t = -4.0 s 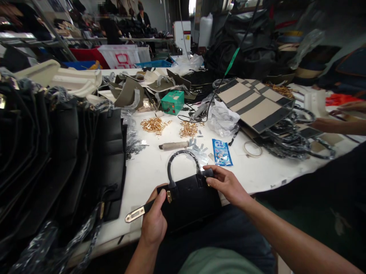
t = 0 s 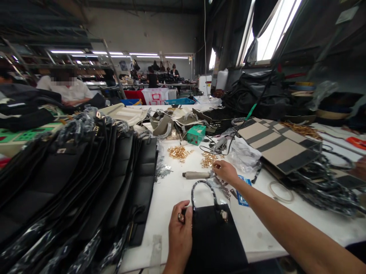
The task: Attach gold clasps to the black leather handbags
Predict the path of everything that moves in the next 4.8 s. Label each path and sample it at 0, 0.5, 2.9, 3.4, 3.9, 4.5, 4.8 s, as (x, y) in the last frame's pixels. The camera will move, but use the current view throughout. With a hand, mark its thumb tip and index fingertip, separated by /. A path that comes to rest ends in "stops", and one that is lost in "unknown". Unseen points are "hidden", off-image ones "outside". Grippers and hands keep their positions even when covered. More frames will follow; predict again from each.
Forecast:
black handbag panel with striped backing: (214, 237) (217, 246) hidden (199, 219) (210, 247) (216, 247) (215, 247)
gold clasp: (215, 165) (217, 183) hidden hidden hidden (197, 206) (215, 221)
right hand: (215, 169)/(214, 167) (210, 182)/(208, 183) unknown

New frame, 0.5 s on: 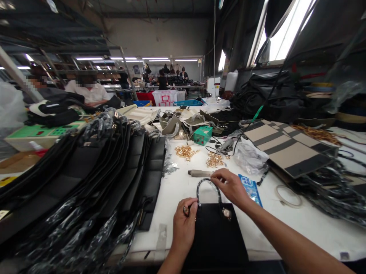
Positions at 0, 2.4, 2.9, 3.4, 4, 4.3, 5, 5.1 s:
black handbag panel with striped backing: (217, 237) hidden (202, 211) (211, 237) (217, 237) (216, 236) stops
gold clasp: (220, 180) hidden hidden hidden (201, 199) (217, 213) (226, 219) (227, 219)

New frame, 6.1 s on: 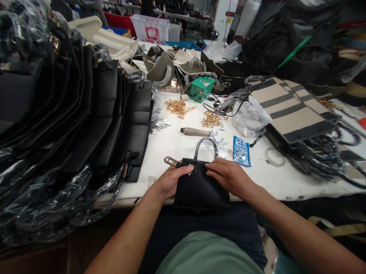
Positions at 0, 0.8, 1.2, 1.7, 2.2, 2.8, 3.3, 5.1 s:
black handbag panel with striped backing: (202, 186) (201, 186) (201, 187) (202, 187) (202, 187) (202, 188) (212, 199) (330, 97)
right hand: (210, 173)/(203, 169) (212, 173)/(204, 169) (209, 175)/(204, 170) (205, 174)/(205, 172) (208, 174)/(205, 170) (207, 174)/(204, 174) (241, 184)/(247, 166) outside

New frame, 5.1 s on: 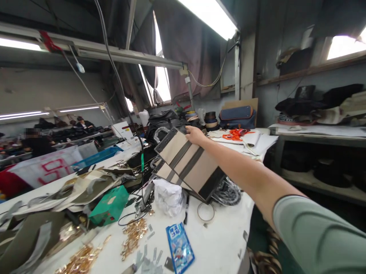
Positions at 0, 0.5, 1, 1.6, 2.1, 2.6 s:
black handbag panel with striped backing: (189, 164) (183, 166) (187, 172) stops
right hand: (188, 141)/(184, 134) (181, 183)/(181, 173) outside outside outside outside

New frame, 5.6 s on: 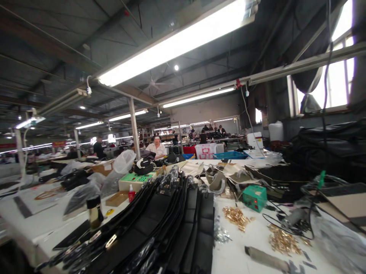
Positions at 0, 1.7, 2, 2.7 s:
black handbag panel with handle: (143, 213) (143, 219) (144, 214) (182, 193)

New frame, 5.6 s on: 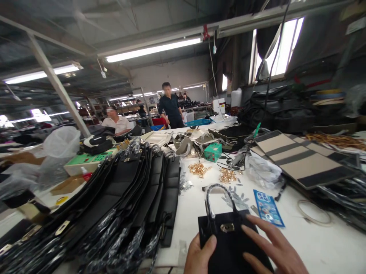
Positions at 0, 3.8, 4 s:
black handbag panel with handle: (232, 244) (230, 220) (226, 232)
left hand: (215, 237)/(218, 231) (215, 219)/(209, 225) (207, 213)/(203, 213)

